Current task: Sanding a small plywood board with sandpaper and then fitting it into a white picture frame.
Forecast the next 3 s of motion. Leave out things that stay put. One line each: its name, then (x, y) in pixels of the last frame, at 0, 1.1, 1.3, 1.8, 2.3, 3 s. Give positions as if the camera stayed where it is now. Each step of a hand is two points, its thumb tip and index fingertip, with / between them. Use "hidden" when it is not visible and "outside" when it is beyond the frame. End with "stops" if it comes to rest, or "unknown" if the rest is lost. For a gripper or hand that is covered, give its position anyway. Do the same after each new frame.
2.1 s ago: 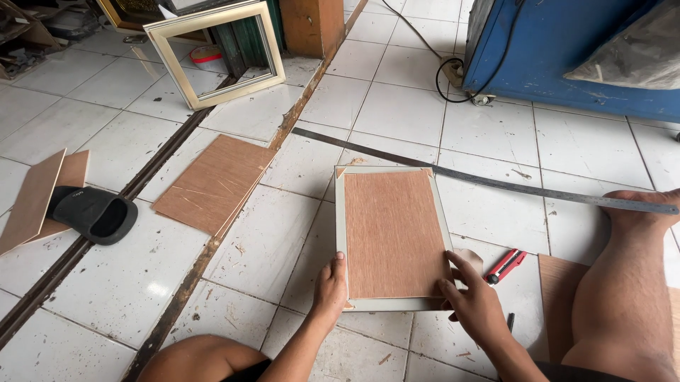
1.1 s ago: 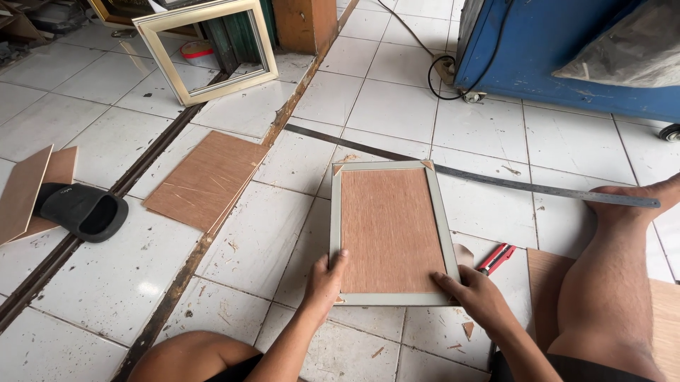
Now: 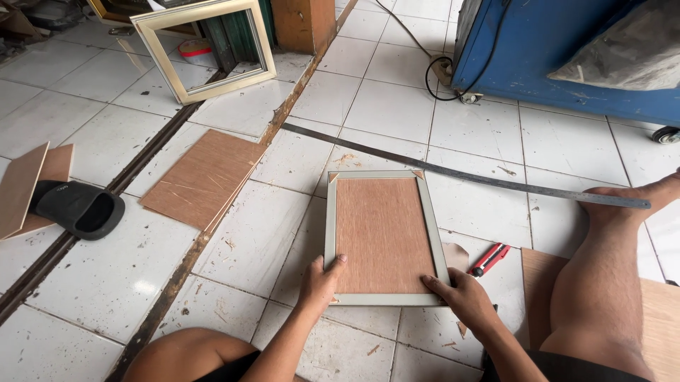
white and olive picture frame with plywood backing: (382, 237) (374, 243) (375, 241) (382, 227) (367, 242) (371, 227)
left hand: (344, 258)/(339, 269) (341, 259)/(326, 272) (341, 257)/(326, 272) (346, 255)/(328, 272) (333, 257)/(315, 275) (325, 254)/(319, 268)
right hand: (423, 277)/(434, 295) (417, 279)/(435, 306) (419, 278)/(434, 304) (430, 274)/(445, 301) (411, 280)/(424, 310) (420, 274)/(432, 300)

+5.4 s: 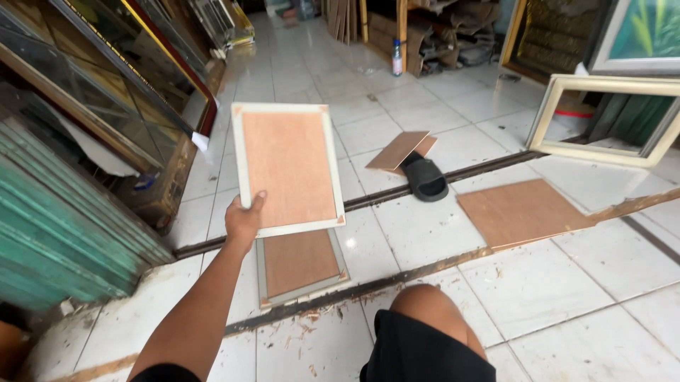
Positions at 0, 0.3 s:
white and olive picture frame with plywood backing: (288, 168) (412, 133)
left hand: (266, 195)/(253, 200) (364, 172)/(348, 170)

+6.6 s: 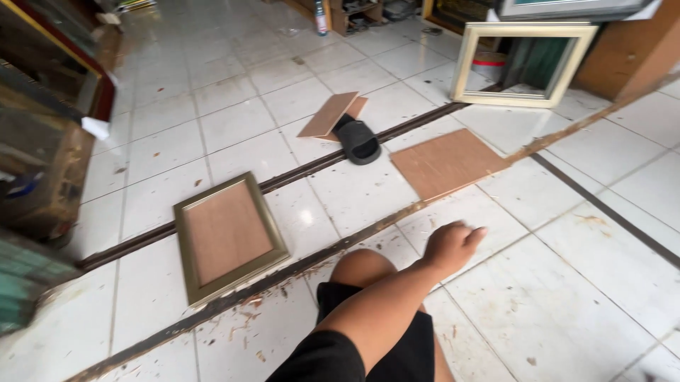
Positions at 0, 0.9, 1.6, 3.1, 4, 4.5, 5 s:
small plywood board: (448, 163) (448, 163) (448, 163) (450, 169) (521, 263) (526, 287) (527, 285)
piece of sandpaper: hidden outside outside outside outside outside (594, 347)
left hand: (485, 231)/(471, 243) (531, 291)/(514, 295) (458, 220)/(458, 208) (435, 205)/(429, 187) (546, 324)/(566, 319) (535, 341)/(551, 321) (548, 331)/(564, 297)

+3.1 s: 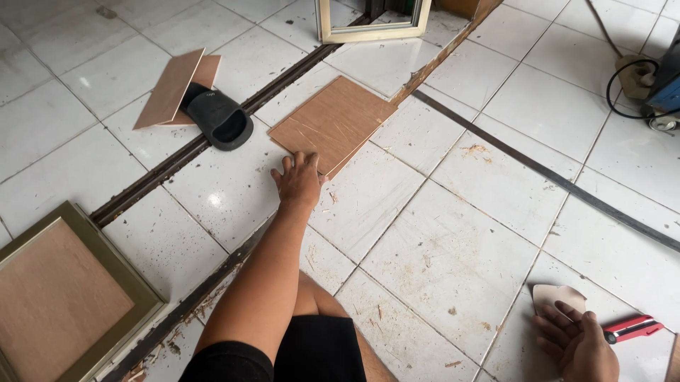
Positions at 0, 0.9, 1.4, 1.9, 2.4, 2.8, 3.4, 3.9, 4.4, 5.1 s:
small plywood board: (333, 125) (422, 218) (432, 238) (432, 235) (437, 237) (435, 232) (435, 235) stops
piece of sandpaper: (557, 301) (557, 301) (555, 303) (497, 281) (493, 217) (492, 199) (522, 247) (520, 217) (496, 273) (475, 202)
left hand: (325, 175)/(313, 155) (455, 281)/(471, 270) (449, 297)/(459, 272) (458, 282)/(466, 242) (463, 268)/(457, 237) (460, 267)/(451, 231) (453, 259)/(456, 234) (458, 260)/(456, 227) (454, 269)/(454, 238) (456, 263)/(457, 234)
right hand: (595, 313)/(559, 305) (600, 314)/(558, 302) (548, 348)/(551, 320) (495, 323)/(499, 297) (463, 231)/(480, 210) (465, 227)/(480, 207) (466, 258)/(493, 235) (482, 214)/(506, 197) (485, 286)/(501, 303) (469, 212)/(482, 197)

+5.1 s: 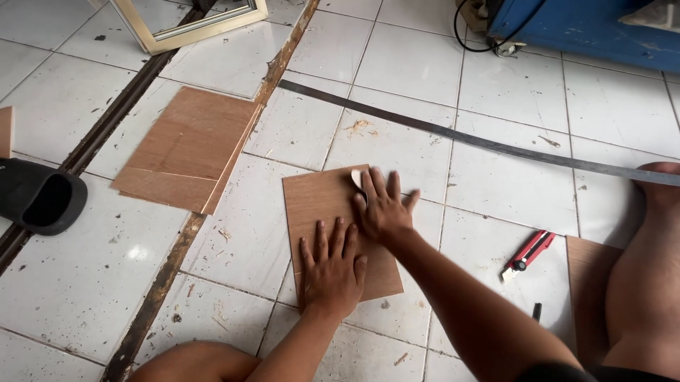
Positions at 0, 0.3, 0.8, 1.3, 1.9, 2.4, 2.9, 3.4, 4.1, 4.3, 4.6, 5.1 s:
piece of sandpaper: (362, 181) (370, 190) (385, 267) (367, 175) (378, 237) (366, 175) (396, 290) (357, 156) (379, 252) (357, 175) (367, 179) (383, 257)
right hand: (358, 198)/(366, 176) (360, 203)/(366, 179) (379, 288)/(383, 254) (354, 190)/(363, 169) (372, 258)/(377, 228) (355, 196)/(363, 172) (386, 312)/(394, 273) (347, 174)/(357, 154) (376, 276)/(382, 241) (354, 195)/(364, 172) (357, 197)/(365, 173) (379, 280)/(383, 248)

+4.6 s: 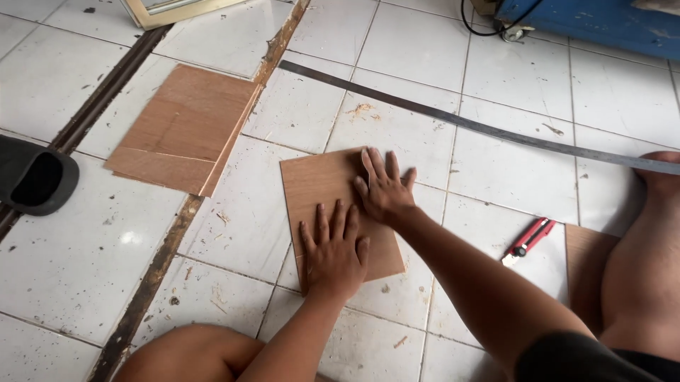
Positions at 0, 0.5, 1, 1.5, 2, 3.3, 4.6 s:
piece of sandpaper: (368, 162) (384, 241) (359, 151) (389, 245) (362, 145) (394, 244) (357, 176)
right hand: (358, 180)/(365, 156) (380, 263)/(384, 231) (352, 169)/(362, 147) (382, 269)/(391, 234) (356, 163)/(369, 142) (383, 268)/(389, 232) (356, 195)/(360, 170)

